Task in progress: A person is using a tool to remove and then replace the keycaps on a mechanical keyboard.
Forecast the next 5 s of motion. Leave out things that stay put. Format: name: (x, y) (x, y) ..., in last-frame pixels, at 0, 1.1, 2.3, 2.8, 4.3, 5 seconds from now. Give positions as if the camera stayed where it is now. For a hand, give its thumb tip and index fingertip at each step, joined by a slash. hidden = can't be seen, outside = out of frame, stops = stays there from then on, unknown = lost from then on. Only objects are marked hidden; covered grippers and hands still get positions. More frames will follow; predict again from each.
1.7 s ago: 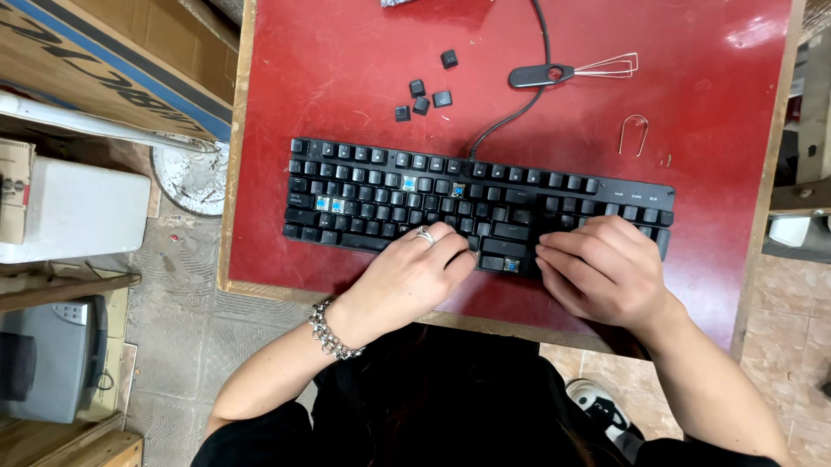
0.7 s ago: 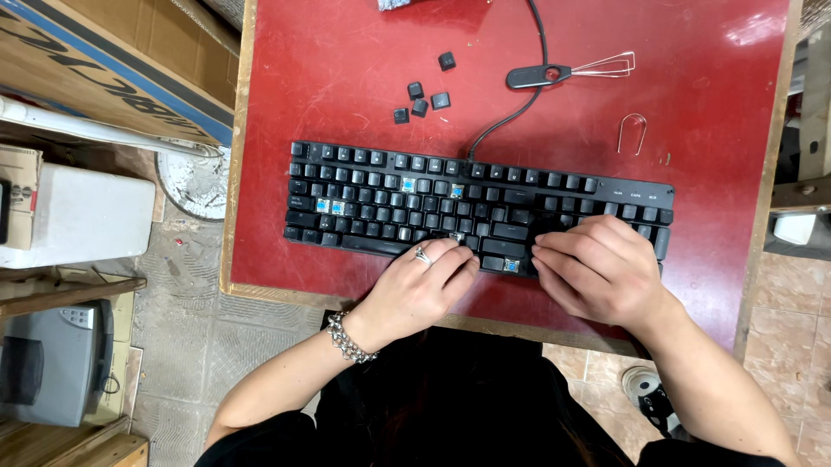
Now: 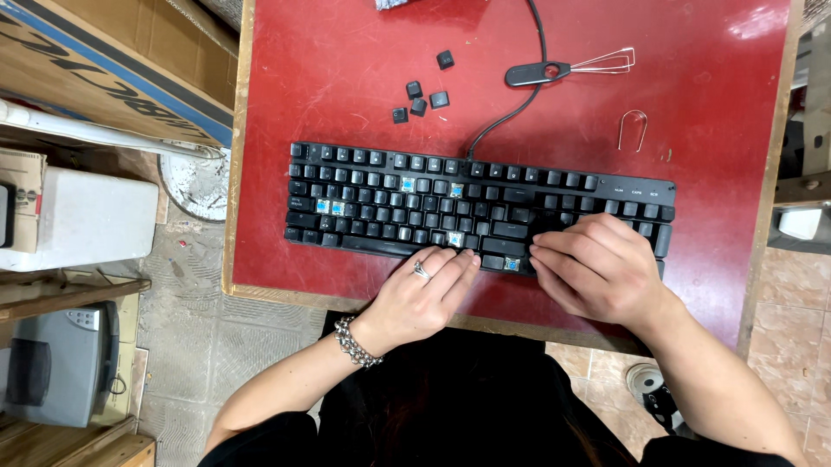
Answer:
left hand: (466, 277)/(475, 264) (464, 276)/(474, 267) (469, 268)/(469, 266) (470, 269)/(469, 269) (420, 263)/(424, 266) (505, 303)/(512, 277)
right hand: (533, 254)/(536, 254) (533, 258)/(537, 256) (532, 260)/(536, 260) (532, 260)/(536, 259) (520, 271)/(520, 275) (521, 275)/(519, 277)

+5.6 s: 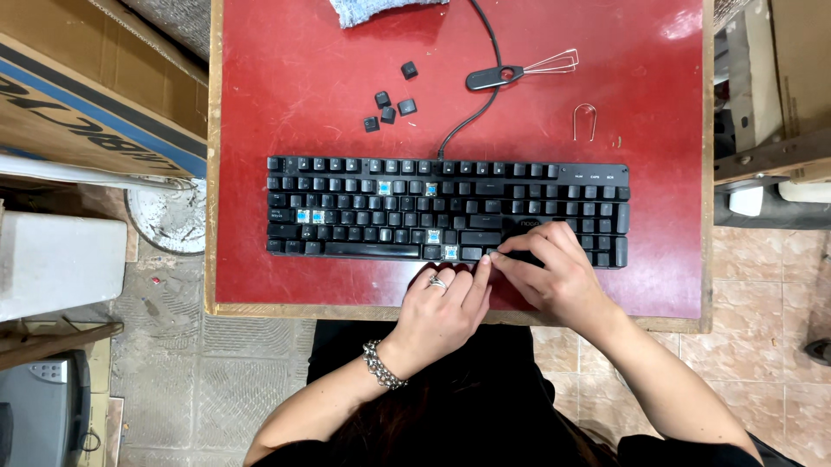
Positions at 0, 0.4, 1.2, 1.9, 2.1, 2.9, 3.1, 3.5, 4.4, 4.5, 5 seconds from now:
wire keycap puller with black handle: (512, 74) (512, 74) (512, 74) (512, 74) (512, 74) (552, 205) (526, 229) (524, 239) (490, 243) (492, 249) (495, 231)
black keycap: (492, 253) (493, 257) (481, 275) (382, 235) (375, 231) (367, 234) stops
left hand: (490, 287)/(491, 259) (470, 272)/(473, 258) (477, 292)/(474, 269) (381, 239)/(378, 225) (375, 239)/(371, 225) (435, 284)/(433, 265) (448, 284)/(446, 262) (450, 285)/(447, 261) (452, 291)/(452, 257) stops
right hand: (501, 259)/(498, 262) (497, 262)/(497, 255) (486, 274)/(486, 270) (515, 186)/(517, 179) (522, 119)/(520, 99) (514, 187)/(507, 222) (497, 212)/(492, 254) (497, 218)/(486, 250) (465, 238)/(475, 246) (469, 236)/(483, 250) (471, 227)/(481, 244)

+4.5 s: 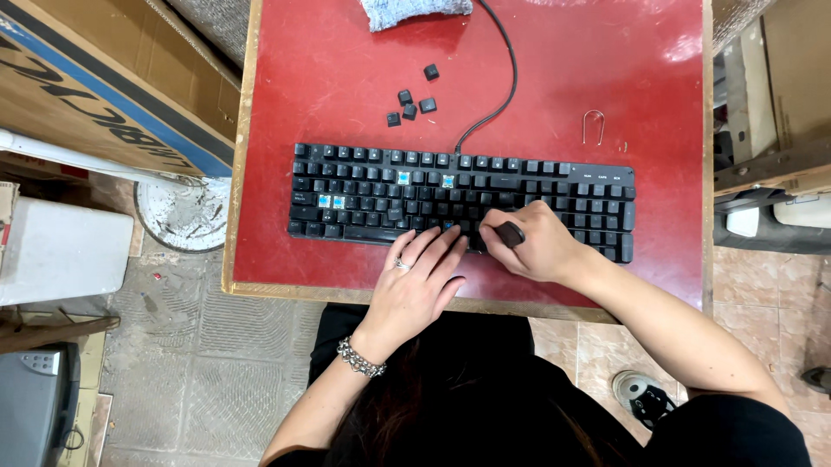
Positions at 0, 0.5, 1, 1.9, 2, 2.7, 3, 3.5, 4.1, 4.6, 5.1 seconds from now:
wire keycap puller with black handle: (506, 235) (509, 219) (488, 247) (532, 175) (534, 175) (554, 148) (509, 99) (515, 100) (526, 104) stops
black keycap: hidden hidden hidden (479, 183) (481, 182) (477, 204) stops
black keycap: (405, 96) (405, 96) (405, 96) (405, 96) (405, 96) (405, 96) (405, 96) (405, 96) (405, 96) (408, 102) (421, 188)
left hand: (466, 278)/(467, 240) (464, 276)/(465, 239) (461, 273)/(465, 241) (472, 200)/(467, 172) (470, 197)/(470, 176) (449, 218)/(450, 189) (384, 245)/(383, 230) (362, 254)/(361, 242) stops
right hand: (484, 224)/(496, 238) (486, 216)/(494, 233) (478, 234)/(491, 245) (503, 175)/(499, 187) (501, 176)/(497, 189) (526, 141)/(523, 151) (520, 112)/(535, 104) (510, 119)/(532, 95) (419, 107)/(398, 101) (413, 107)/(404, 104) (429, 192)/(420, 184)

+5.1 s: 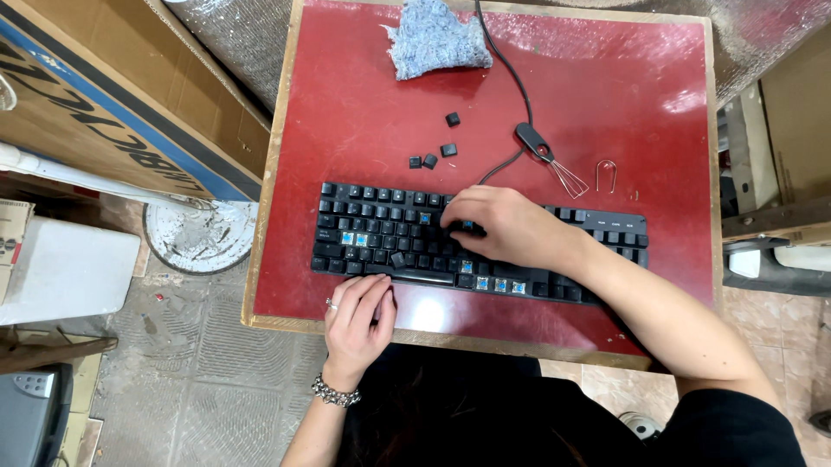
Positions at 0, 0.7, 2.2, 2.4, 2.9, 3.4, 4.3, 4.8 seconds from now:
wire keycap puller with black handle: (544, 150) (544, 150) (544, 150) (544, 150) (545, 151) (568, 140) (579, 223) (577, 220)
black keycap: (448, 230) (423, 242) (569, 261) (507, 315) (422, 291) (428, 292) (449, 262) (449, 262)
left hand: (389, 289)/(391, 280) (386, 291)/(386, 280) (423, 318)/(418, 309) (495, 334)/(501, 322) (424, 306)/(424, 301) (429, 302)/(431, 301) (535, 315)/(544, 296) (592, 340)/(582, 265)
right hand: (454, 233)/(446, 226) (430, 248)/(420, 235) (566, 271)/(568, 262) (504, 323)/(510, 313) (545, 177)/(553, 165) (573, 160)/(575, 145) (567, 221)/(563, 221) (563, 225)/(564, 224)

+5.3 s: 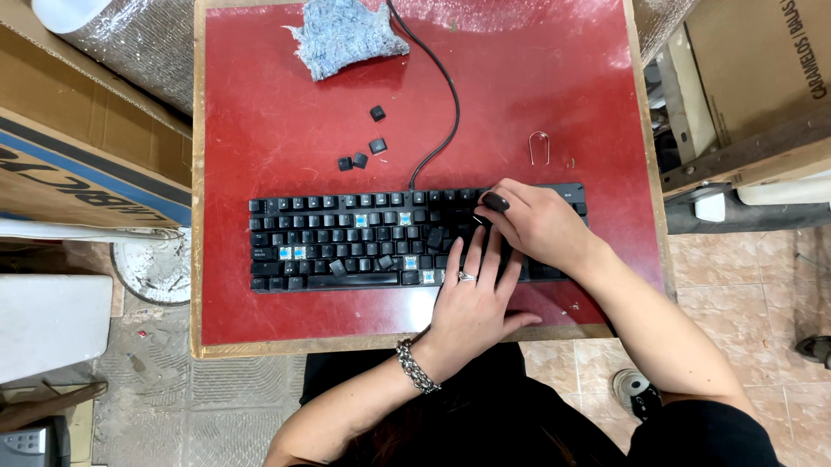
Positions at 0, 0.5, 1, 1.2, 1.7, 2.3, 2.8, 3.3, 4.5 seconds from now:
wire keycap puller with black handle: (493, 204) (485, 223) (502, 196) (500, 203) (549, 182) (509, 189) (510, 190) (526, 182) (530, 181)
black keycap: hidden hidden hidden hidden (499, 201) (471, 217) (464, 221) (456, 227) (407, 215)
left hand: (541, 320)/(523, 245) (538, 318)/(519, 251) (539, 318)/(522, 244) (539, 320)/(523, 245) (538, 324)/(522, 245) (511, 280)/(496, 243) (468, 238)/(464, 203) (455, 247)/(455, 225) (397, 228)/(406, 215)
right hand: (485, 206)/(488, 202) (485, 218)/(487, 213) (486, 202)/(490, 205) (487, 207)/(485, 210) (519, 180)/(510, 192) (485, 200)/(481, 210) (485, 201)/(471, 208) (498, 190)/(483, 193) (501, 189)/(487, 191)

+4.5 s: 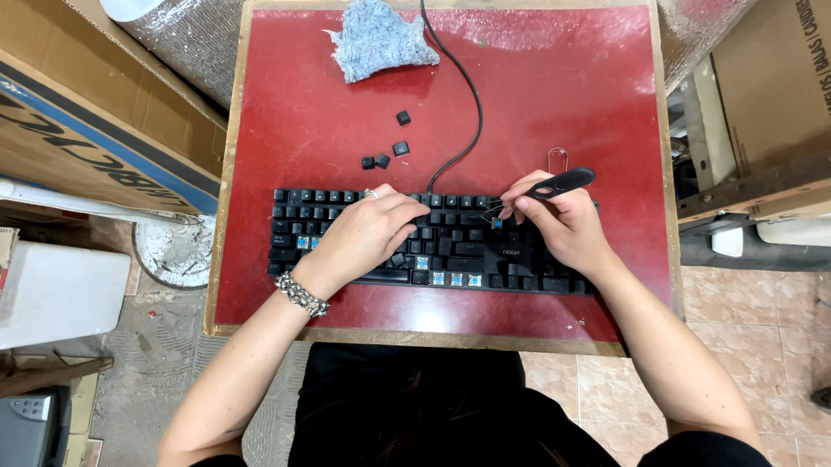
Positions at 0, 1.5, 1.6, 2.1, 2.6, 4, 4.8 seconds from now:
wire keycap puller with black handle: (545, 191) (528, 174) (531, 174) (518, 174) (509, 172) (327, 124) (348, 133)
left hand: (412, 227)/(422, 216) (423, 220)/(412, 222) (421, 218)/(411, 222) (417, 215)/(410, 222) (395, 207)/(400, 199) (207, 289)/(211, 283) (211, 288)/(215, 280)
right hand: (516, 198)/(502, 198) (513, 198)/(501, 199) (513, 199)/(499, 199) (510, 199)/(498, 200) (519, 197)/(505, 197) (445, 129)/(435, 120) (403, 136)/(392, 123)

